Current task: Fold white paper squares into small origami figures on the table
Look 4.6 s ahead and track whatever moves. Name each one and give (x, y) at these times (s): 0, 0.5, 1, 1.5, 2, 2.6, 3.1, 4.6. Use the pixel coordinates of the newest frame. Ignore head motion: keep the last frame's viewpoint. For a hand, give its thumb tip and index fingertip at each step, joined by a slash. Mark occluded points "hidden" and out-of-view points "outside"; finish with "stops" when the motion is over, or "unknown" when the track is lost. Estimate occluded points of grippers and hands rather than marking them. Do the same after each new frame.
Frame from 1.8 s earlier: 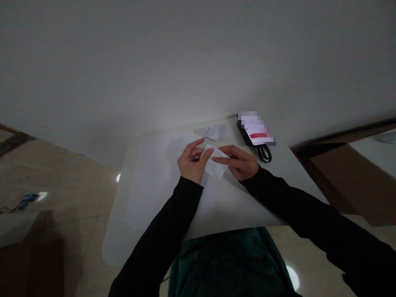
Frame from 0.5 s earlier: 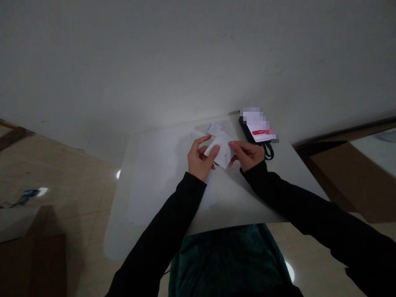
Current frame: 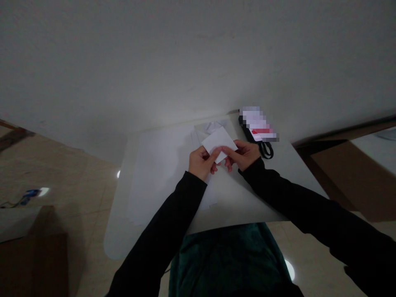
folded white paper: (220, 144) (218, 144) (212, 148) (211, 149) (209, 150) (205, 154) (207, 155) (208, 150)
left hand: (222, 148)/(220, 153) (216, 145)/(216, 150) (203, 144)/(206, 153) (181, 198)/(178, 161) (189, 157)/(182, 138) (205, 160)/(206, 152) (207, 165)/(208, 153) (203, 150)/(196, 155)
right hand: (222, 148)/(224, 151) (221, 147)/(224, 150) (218, 147)/(220, 157) (218, 148)/(221, 157) (216, 150)/(219, 157) (219, 161)/(215, 153) (218, 157)/(217, 156) (218, 149)/(221, 149)

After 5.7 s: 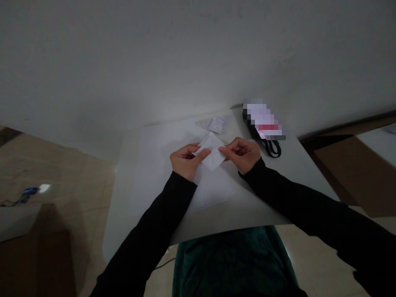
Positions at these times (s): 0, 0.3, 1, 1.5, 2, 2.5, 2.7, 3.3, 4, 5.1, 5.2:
folded white paper: (212, 152) (209, 154) (211, 156) (211, 155) (215, 160) (219, 155) stops
left hand: (210, 150)/(202, 153) (206, 148)/(196, 156) (210, 150)/(199, 156) (211, 149)/(199, 156) (215, 154)/(204, 159) (215, 152)/(210, 151) (215, 152)/(211, 149) (211, 150)/(207, 150) (209, 149)/(205, 147) (212, 158)/(211, 152) (211, 155)/(210, 150)
right hand: (219, 149)/(227, 153) (217, 151)/(226, 155) (219, 154)/(229, 155) (219, 152)/(231, 154) (214, 159)/(219, 160) (219, 152)/(220, 150) (220, 151)/(221, 149) (222, 148)/(223, 147) (221, 147)/(223, 147) (219, 154)/(222, 152) (220, 151)/(223, 150)

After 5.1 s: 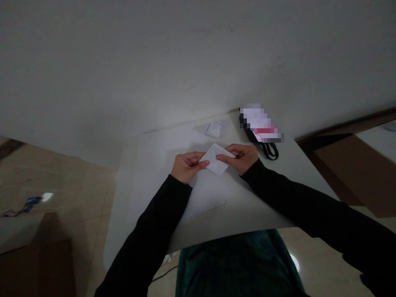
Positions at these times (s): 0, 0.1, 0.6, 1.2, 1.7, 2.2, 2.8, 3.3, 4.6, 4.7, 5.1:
folded white paper: (216, 159) (217, 157) (217, 157) (216, 160) (223, 144) (209, 150) (209, 156) (208, 150) stops
left hand: (211, 163)/(210, 156) (209, 159)/(208, 155) (208, 157)/(204, 156) (211, 159)/(208, 157) (208, 155)/(201, 155) (215, 158)/(209, 152) (204, 154)/(203, 151) (209, 165)/(211, 154) (207, 152)/(209, 155) stops
right hand: (217, 158)/(220, 156) (218, 156)/(221, 154) (216, 158)/(218, 159) (215, 163)/(222, 167) (226, 149)/(229, 150) (217, 160)/(209, 159) (218, 161)/(212, 154) (220, 155)/(217, 153) (219, 150)/(225, 150) stops

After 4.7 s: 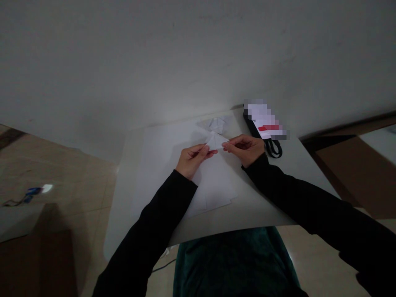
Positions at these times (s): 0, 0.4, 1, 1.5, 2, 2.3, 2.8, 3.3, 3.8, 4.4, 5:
folded white paper: (214, 142) (213, 143) (211, 149) (211, 150) (208, 149) (210, 150) (209, 151) (212, 153) (216, 146) stops
left hand: (210, 148)/(212, 149) (211, 148)/(212, 150) (213, 147)/(206, 153) (212, 147)/(204, 154) (207, 145)/(200, 153) (209, 146)/(201, 154) (210, 147)/(200, 155) (217, 153)/(205, 159) (216, 153)/(209, 153) (217, 157)/(208, 141) (218, 155)/(209, 140)
right hand: (222, 145)/(228, 146) (221, 147)/(226, 148) (216, 153)/(222, 153) (216, 153)/(221, 154) (214, 160)/(216, 151) (214, 157)/(216, 157) (215, 156)/(217, 160) (213, 159)/(218, 165) (218, 152)/(221, 160) (217, 153)/(220, 162) (220, 149)/(220, 159)

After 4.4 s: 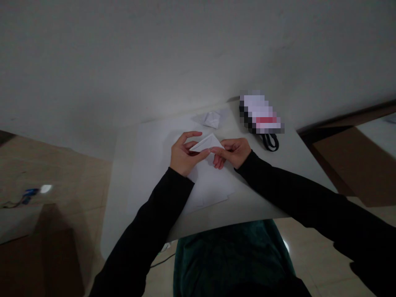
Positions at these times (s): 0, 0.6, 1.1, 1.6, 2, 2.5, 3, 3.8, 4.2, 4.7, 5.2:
folded white paper: (209, 143) (208, 141) (210, 139) (211, 139) (211, 140) (211, 139) (211, 139) (208, 152) (210, 150) (208, 152) (216, 141)
left hand: (212, 153)/(202, 136) (213, 151)/(203, 135) (206, 144)/(201, 139) (203, 143)/(199, 138) (202, 142)/(199, 139) (198, 141)/(198, 137) (196, 139)/(197, 139) (211, 147)/(206, 153) (202, 141)/(202, 154) (203, 142)/(201, 161) (217, 153)/(215, 154)
right hand: (211, 149)/(215, 157) (214, 144)/(215, 155) (213, 143)/(217, 154) (214, 143)/(217, 154) (215, 142)/(216, 153) (214, 142)/(216, 153) (215, 142)/(216, 154) (210, 151)/(210, 154) (213, 146)/(217, 152) (212, 149)/(221, 159) (222, 139)/(232, 156)

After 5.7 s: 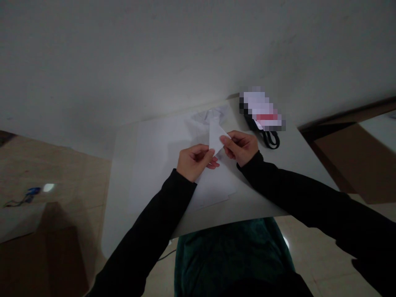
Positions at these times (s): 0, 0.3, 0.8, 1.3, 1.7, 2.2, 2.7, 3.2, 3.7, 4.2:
folded white paper: (217, 137) (217, 136) (209, 150) (206, 144) (210, 145) (212, 146) (208, 144) (213, 145) (209, 145) (214, 148)
left hand: (218, 151)/(215, 154) (207, 143)/(212, 147) (206, 145)/(216, 141) (208, 144)/(208, 136) (211, 148)/(209, 138) (209, 147)/(205, 137) (211, 148)/(211, 140) (215, 153)/(208, 158) (212, 147)/(195, 140) (213, 148)/(210, 145)
right hand: (221, 137)/(223, 145) (223, 135)/(223, 144) (214, 148)/(212, 147) (210, 154)/(210, 145) (215, 153)/(212, 145) (221, 143)/(215, 142) (218, 147)/(214, 143) (217, 143)/(218, 141) (216, 143)/(218, 136) (218, 142)/(219, 145)

